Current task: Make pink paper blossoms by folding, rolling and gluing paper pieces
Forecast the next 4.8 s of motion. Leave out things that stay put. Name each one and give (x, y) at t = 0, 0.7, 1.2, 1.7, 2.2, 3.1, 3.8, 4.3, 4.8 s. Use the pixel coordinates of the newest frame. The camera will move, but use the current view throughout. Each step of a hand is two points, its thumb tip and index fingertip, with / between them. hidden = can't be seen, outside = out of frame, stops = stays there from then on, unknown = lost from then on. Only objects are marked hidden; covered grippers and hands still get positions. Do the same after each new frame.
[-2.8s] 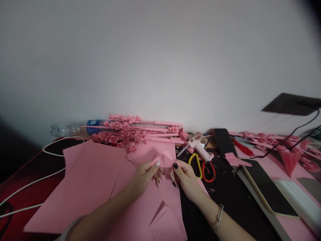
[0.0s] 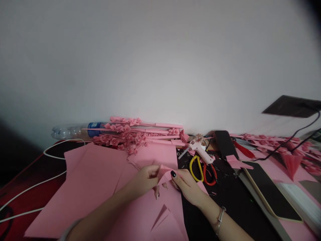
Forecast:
small folded pink paper piece: (165, 174) (167, 165) (162, 160) (158, 166) (155, 166) (156, 167) (158, 161) (158, 166) (159, 164)
left hand: (168, 179)/(171, 180) (165, 172)/(165, 168) (160, 162)/(157, 172) (156, 163)/(152, 181) (154, 158)/(154, 162) (161, 171)/(160, 169) (156, 160)/(153, 178) (160, 167)/(164, 169) (161, 167)/(164, 167)
right hand: (171, 172)/(173, 189) (177, 165)/(179, 179) (171, 162)/(171, 176) (166, 168)/(165, 184) (162, 165)/(165, 180) (161, 165)/(160, 180) (165, 163)/(163, 176) (163, 165)/(158, 178) (163, 166)/(156, 173)

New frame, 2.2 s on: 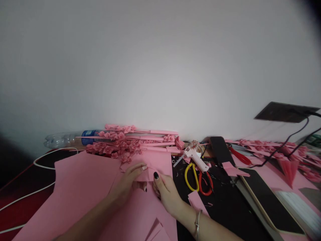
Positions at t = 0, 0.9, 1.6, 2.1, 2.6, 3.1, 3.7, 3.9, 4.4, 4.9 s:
small folded pink paper piece: (147, 175) (148, 176) (151, 169) (151, 175) (152, 173) (151, 172) (151, 169) (151, 170) (150, 168) (148, 168)
left hand: (146, 167)/(147, 170) (153, 181)/(153, 178) (148, 168)/(145, 188) (153, 176)/(157, 177) (154, 175)/(158, 175) (151, 175)/(154, 174) (150, 170)/(152, 170) (150, 171)/(156, 171) (153, 171)/(156, 170) (149, 166)/(151, 172)
right hand: (155, 173)/(158, 190) (154, 174)/(153, 190) (158, 171)/(156, 186) (155, 174)/(150, 188) (156, 175)/(148, 183) (155, 176)/(147, 182) (156, 174)/(154, 182) (154, 174)/(149, 178) (156, 171)/(158, 181) (150, 176)/(157, 186)

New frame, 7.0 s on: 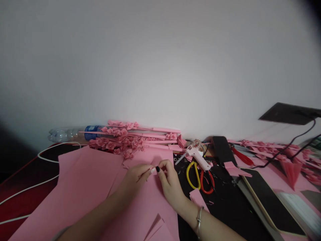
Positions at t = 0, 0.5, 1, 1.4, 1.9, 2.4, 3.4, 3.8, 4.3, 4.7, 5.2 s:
left hand: (153, 168)/(150, 180) (152, 165)/(148, 178) (153, 166)/(153, 171) (152, 166)/(146, 179) (151, 165)/(144, 182) (154, 168)/(150, 177) (161, 182)/(156, 188) (157, 170)/(153, 180) stops
right hand: (160, 169)/(158, 170) (158, 168)/(158, 173) (159, 169)/(159, 179) (158, 170)/(159, 180) (157, 170)/(158, 182) (160, 168)/(161, 180) (154, 171)/(162, 181) (157, 168)/(163, 178) (160, 172)/(164, 182) (162, 171)/(164, 180) (161, 176)/(162, 177)

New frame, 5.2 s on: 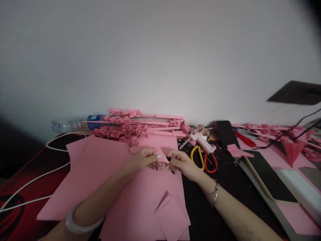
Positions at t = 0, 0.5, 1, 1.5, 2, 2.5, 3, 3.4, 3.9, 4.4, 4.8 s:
small folded pink paper piece: (162, 157) (164, 162) (165, 162) (166, 162) (166, 162) (166, 163) (166, 163) (165, 163) (165, 163) (165, 165) (165, 166)
left hand: (162, 154)/(161, 161) (164, 159)/(165, 156) (168, 164)/(167, 158) (166, 164)/(166, 155) (169, 165)/(167, 159) (167, 165)/(168, 159) (165, 166)/(165, 158) (165, 165)/(163, 159) (165, 166)/(164, 160) (164, 165)/(166, 158) (166, 166)/(161, 163)
right hand: (167, 159)/(168, 161) (164, 166)/(165, 163) (164, 161)/(170, 162) stops

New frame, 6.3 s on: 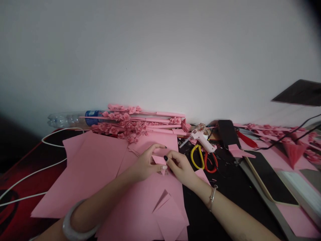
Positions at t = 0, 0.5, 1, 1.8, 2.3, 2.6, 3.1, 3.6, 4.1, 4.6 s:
small folded pink paper piece: (160, 161) (165, 156) (166, 151) (166, 150) (166, 150) (166, 150) (166, 150) (161, 149) (162, 152) (162, 156)
left hand: (167, 167)/(165, 150) (167, 165)/(163, 148) (165, 155)/(161, 150) (164, 157)/(162, 147) (163, 157)/(162, 146) (163, 157)/(162, 146) (164, 158)/(162, 146) (162, 151)/(162, 154) (165, 154)/(164, 156) (166, 157)/(166, 158)
right hand: (166, 158)/(171, 166) (168, 154)/(173, 165) (169, 154)/(172, 163) (167, 155)/(171, 164) (168, 154)/(172, 163) (168, 153)/(173, 163) (168, 153)/(173, 163) (168, 155)/(165, 153) (172, 155)/(165, 142) (171, 154)/(168, 154)

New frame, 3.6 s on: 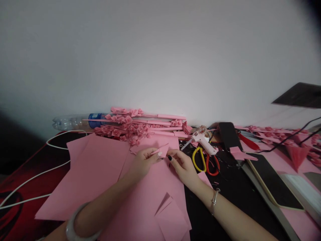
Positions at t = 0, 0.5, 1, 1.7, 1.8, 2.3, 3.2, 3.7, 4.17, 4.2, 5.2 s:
small folded pink paper piece: (162, 151) (164, 154) (164, 158) (164, 158) (163, 159) (162, 157) (166, 160) (165, 160) (166, 162) (166, 162) (165, 159)
left hand: (163, 153)/(164, 156) (167, 156)/(166, 158) (168, 160)/(168, 160) (168, 155)/(166, 161) (168, 155)/(165, 160) (166, 155)/(165, 157) (170, 167)/(168, 164) (171, 168)/(168, 164) (172, 171)/(169, 169) (172, 171)/(169, 169) (170, 167)/(169, 164)
right hand: (170, 157)/(167, 155) (174, 157)/(167, 144) (173, 156)/(170, 157) (173, 158)/(165, 157) (173, 159)/(164, 157) (172, 160)/(162, 156) (169, 159)/(171, 167) (168, 159)/(173, 168) (166, 162)/(171, 170) (166, 161)/(171, 171) (167, 160)/(172, 166)

